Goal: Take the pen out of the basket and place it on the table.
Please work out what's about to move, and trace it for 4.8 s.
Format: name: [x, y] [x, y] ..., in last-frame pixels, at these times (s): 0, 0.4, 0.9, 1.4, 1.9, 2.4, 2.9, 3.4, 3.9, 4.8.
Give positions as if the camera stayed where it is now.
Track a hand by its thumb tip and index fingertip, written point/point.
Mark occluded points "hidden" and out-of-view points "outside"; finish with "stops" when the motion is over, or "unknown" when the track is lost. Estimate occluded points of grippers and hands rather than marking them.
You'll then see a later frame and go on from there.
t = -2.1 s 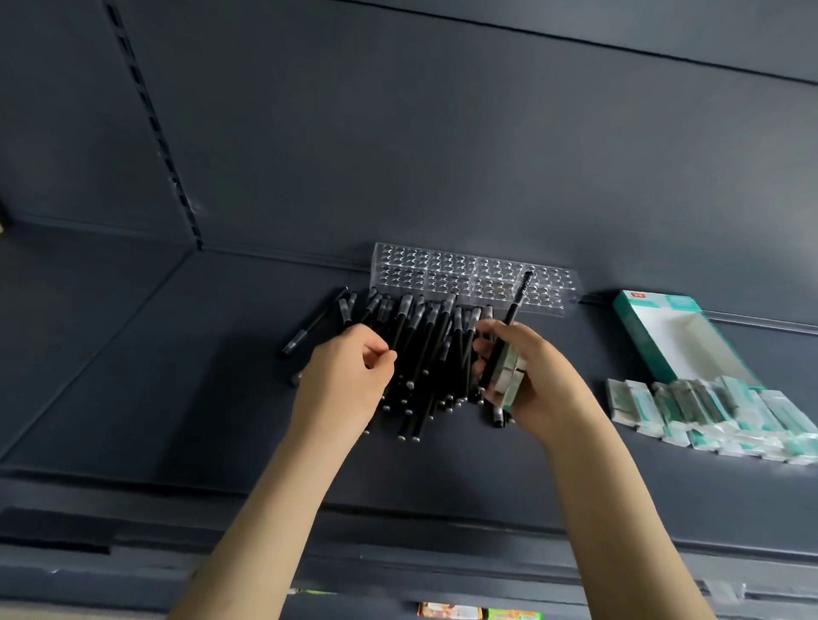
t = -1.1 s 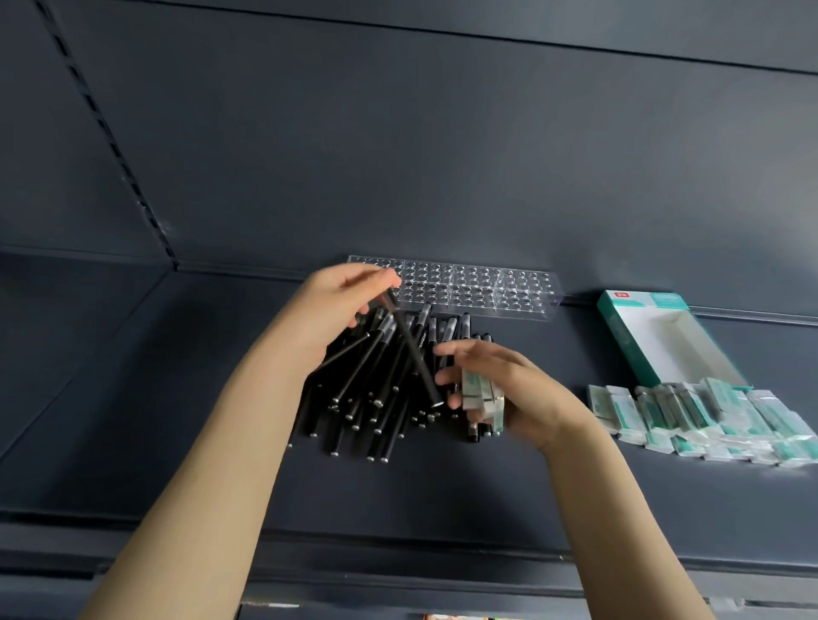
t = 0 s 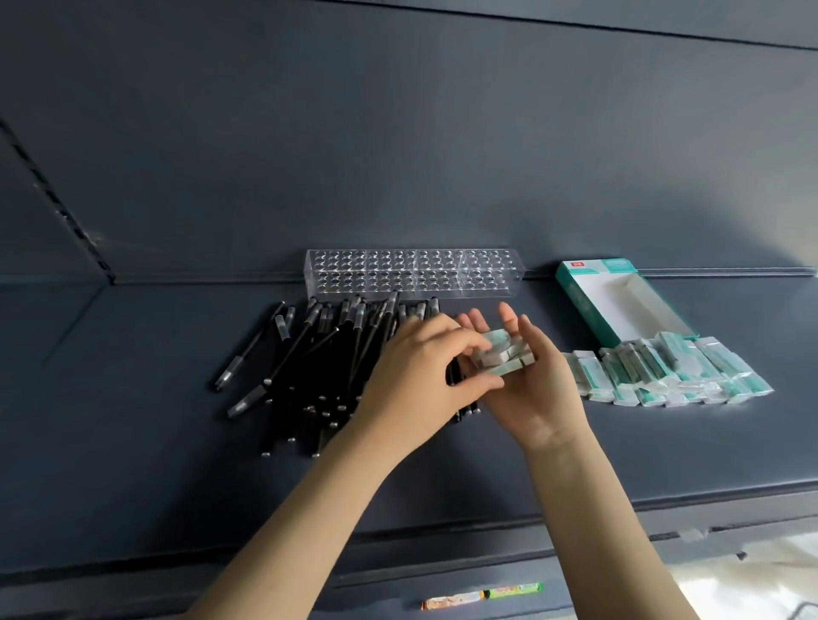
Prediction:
white and teal wrapped erasers: [500, 348] [613, 346] [722, 350] [708, 355] [699, 355] [715, 368] [703, 365] [676, 355] [676, 355] hidden
white and teal wrapped eraser: [513, 364] [643, 358] [797, 350] [754, 361] [774, 362] [791, 352] [758, 355] [735, 359] [735, 359] hidden
left hand: [501, 375]/[489, 344] [613, 362]/[601, 342] [727, 360]/[723, 357] [711, 353]/[698, 359] [702, 352]/[696, 363] [752, 351]/[746, 357] [762, 378]/[705, 350] [706, 342]/[654, 320] [404, 332]/[379, 303] [304, 339]/[260, 316]
right hand: [509, 316]/[493, 309] [631, 306]/[630, 309] [779, 341]/[782, 322] [737, 352]/[738, 342] [730, 369]/[725, 346] [788, 346]/[774, 338] [742, 339]/[744, 342] [735, 318]/[728, 305] [506, 321]/[495, 294] [339, 347]/[323, 341]

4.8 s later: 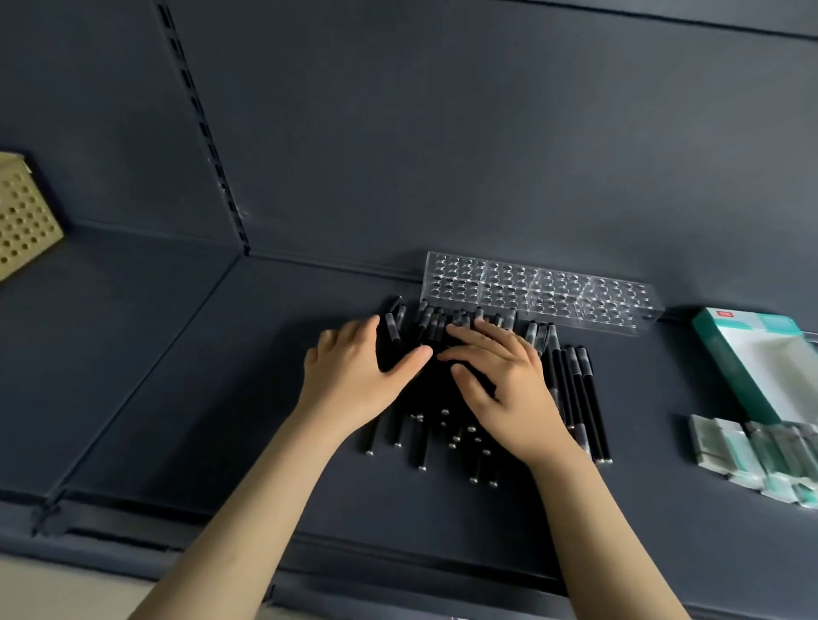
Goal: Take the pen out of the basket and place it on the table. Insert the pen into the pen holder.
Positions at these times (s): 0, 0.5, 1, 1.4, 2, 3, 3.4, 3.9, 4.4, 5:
black gel pen: hidden hidden hidden hidden hidden hidden hidden [370, 372] [388, 326] [465, 215]
black gel pen: hidden hidden hidden hidden hidden hidden hidden hidden [418, 267] [412, 226]
black gel pen: hidden hidden hidden hidden hidden hidden hidden hidden [403, 267] [408, 214]
black gel pen: hidden hidden hidden hidden hidden hidden hidden hidden [395, 266] [394, 219]
black gel pen: hidden hidden hidden hidden hidden hidden hidden hidden [384, 266] [383, 230]
black gel pen: hidden hidden hidden hidden hidden hidden hidden hidden [347, 341] [361, 285]
left hand: [423, 347]/[377, 312] [382, 360]/[364, 337] [371, 363]/[367, 371] [378, 386]/[361, 374] [404, 343]/[353, 331] [383, 361]/[360, 365] [386, 360]/[361, 358] [382, 351]/[347, 348] [413, 295]/[423, 284] [406, 240]/[419, 242]
right hand: [458, 363]/[438, 351] [464, 366]/[449, 343] [461, 364]/[449, 342] [464, 362]/[449, 343] [460, 361]/[447, 342] [464, 360]/[450, 343] [463, 360]/[449, 343] [457, 355]/[447, 338] [431, 268]/[429, 274] [500, 190]/[498, 184]

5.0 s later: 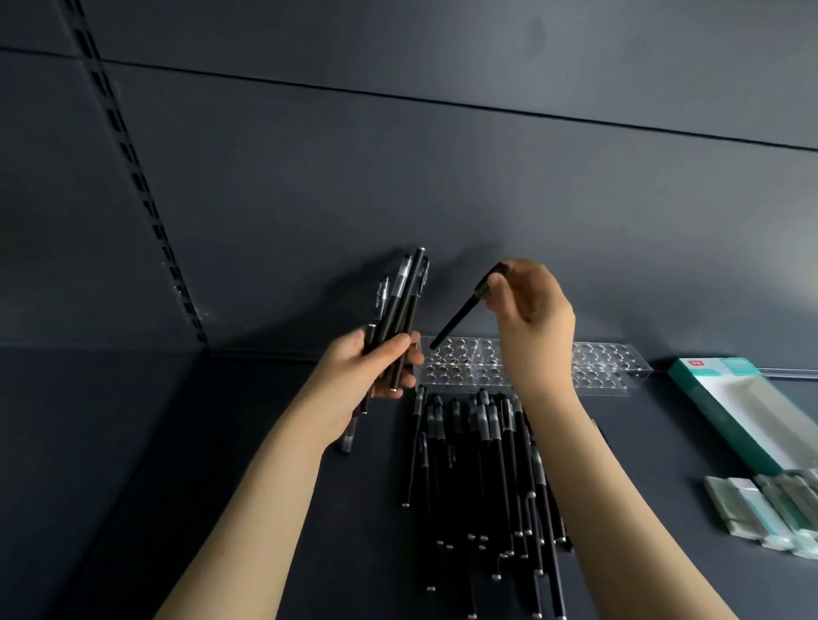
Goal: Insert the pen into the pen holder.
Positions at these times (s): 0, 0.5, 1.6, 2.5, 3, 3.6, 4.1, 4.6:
black gel pen: [468, 307] [451, 305] [440, 312] stops
black gel pen: [410, 320] [409, 315] [500, 295] [449, 320] [451, 312] stops
black gel pen: [403, 307] [396, 297] [404, 309] [409, 306] [471, 328] [489, 363] [496, 304] [482, 306]
black gel pen: [389, 313] [378, 304] [380, 309] [379, 304] [397, 322] [418, 316] stops
black gel pen: [377, 326] [365, 316] [370, 321] [371, 325] [380, 335] [403, 341] [396, 334] [393, 331]
black gel pen: [359, 390] [353, 387] [359, 393] [369, 395] [368, 403] [392, 408] [384, 402] [383, 399]
left hand: [404, 335]/[417, 335] [398, 333]/[413, 331] [404, 334]/[399, 344] [402, 329]/[414, 334] [414, 343]/[420, 348] [428, 336]/[444, 337] [413, 334]/[428, 336] [407, 338]/[427, 335]
right hand: [498, 278]/[494, 271] [471, 275]/[469, 265] [537, 266]/[553, 260] [456, 293]/[459, 278] [500, 318]/[517, 312] [487, 373]/[485, 363] [489, 306]/[537, 239] [474, 309]/[500, 257]

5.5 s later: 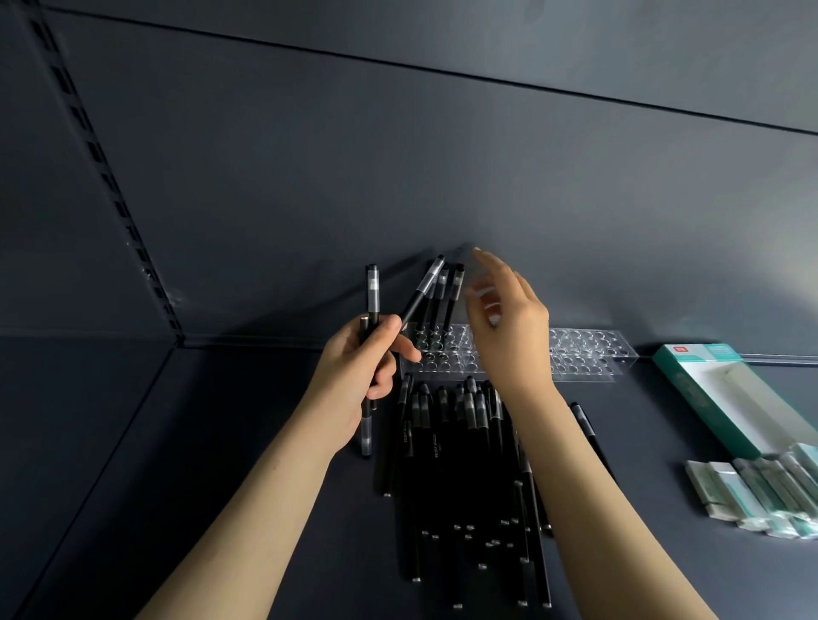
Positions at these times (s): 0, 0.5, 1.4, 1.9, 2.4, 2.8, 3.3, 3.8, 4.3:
black gel pen: [412, 307] [466, 305] [472, 307] stops
black gel pen: [372, 320] [408, 325] [402, 305] [424, 305] [480, 323] [536, 290] [490, 296] [480, 298] [480, 298]
black gel pen: [366, 389] [387, 401] [384, 376] [386, 374] [422, 383] [415, 351] [438, 323] [440, 315] [485, 317]
left hand: [395, 321]/[402, 331] [423, 331]/[431, 339] [401, 321]/[410, 331] [408, 329]/[429, 326] [456, 345]/[475, 345] [419, 318]/[437, 319] [446, 318]/[459, 290] [439, 309]/[441, 284] [453, 330]/[455, 312]
right hand: [472, 290]/[475, 251] [494, 278]/[507, 261] [491, 287]/[492, 263] [490, 284]/[489, 252] [505, 291]/[512, 275] [567, 269]/[579, 252] [502, 277]/[502, 256] [513, 298]/[509, 274] [546, 314]/[546, 307]

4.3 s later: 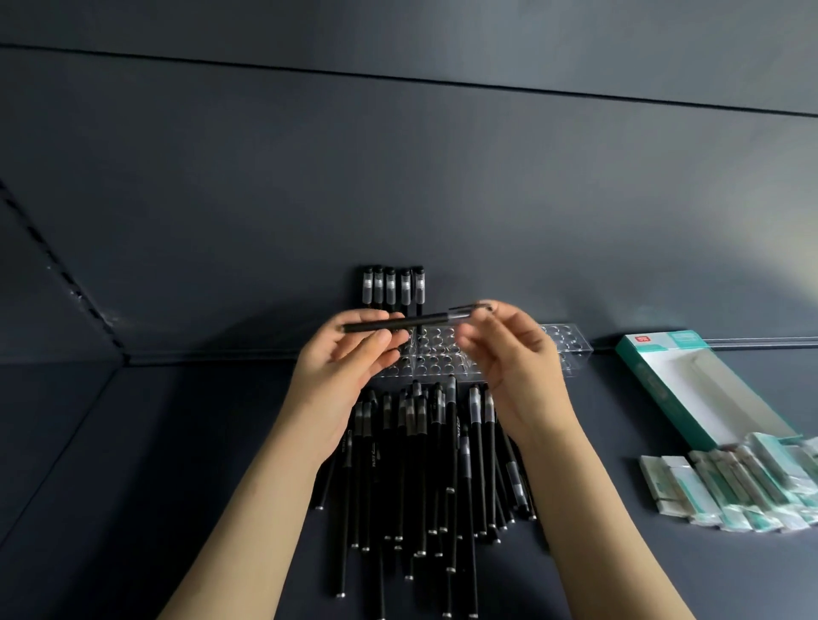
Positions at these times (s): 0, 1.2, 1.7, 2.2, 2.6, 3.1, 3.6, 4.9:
black gel pen: [417, 321] [437, 304] stops
bunch of black gel pens: hidden [351, 467] [349, 474] [327, 485] [315, 487] [306, 483] [313, 474] [311, 466]
left hand: [382, 337]/[383, 317] [402, 429]/[340, 392] [381, 429]/[334, 393] [359, 440]/[307, 405] [352, 444]/[291, 414] [344, 439]/[284, 412] [345, 447]/[297, 435] [334, 450]/[300, 470]
right hand: [476, 315]/[477, 308] [439, 278]/[447, 262] [450, 319]/[464, 289] [454, 373]/[455, 348] [453, 378]/[449, 357] [453, 378]/[444, 365] [452, 376]/[441, 367] [450, 379]/[438, 369]

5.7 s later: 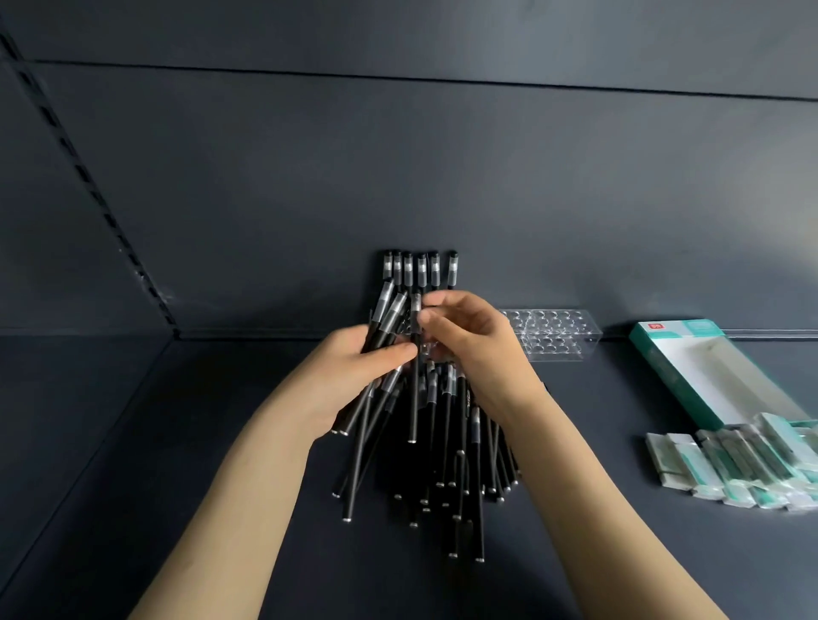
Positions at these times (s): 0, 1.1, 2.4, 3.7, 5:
black gel pen: [414, 364] [474, 278] [467, 286] stops
black gel pen: hidden [406, 362] [495, 307] [479, 284] [479, 284]
black gel pen: [373, 362] [382, 323] [396, 324] [424, 330] [496, 284]
bunch of black gel pens: [366, 360] [372, 332] [379, 337] [401, 347] [407, 349]
left hand: [416, 345]/[420, 342] [398, 293]/[410, 289] [396, 291]/[415, 291] [430, 315]/[443, 324] [424, 318]/[440, 327]
right hand: [420, 316]/[421, 302] [487, 266]/[489, 239] [504, 296]/[544, 243] [492, 283]/[496, 241] [500, 268]/[510, 254]

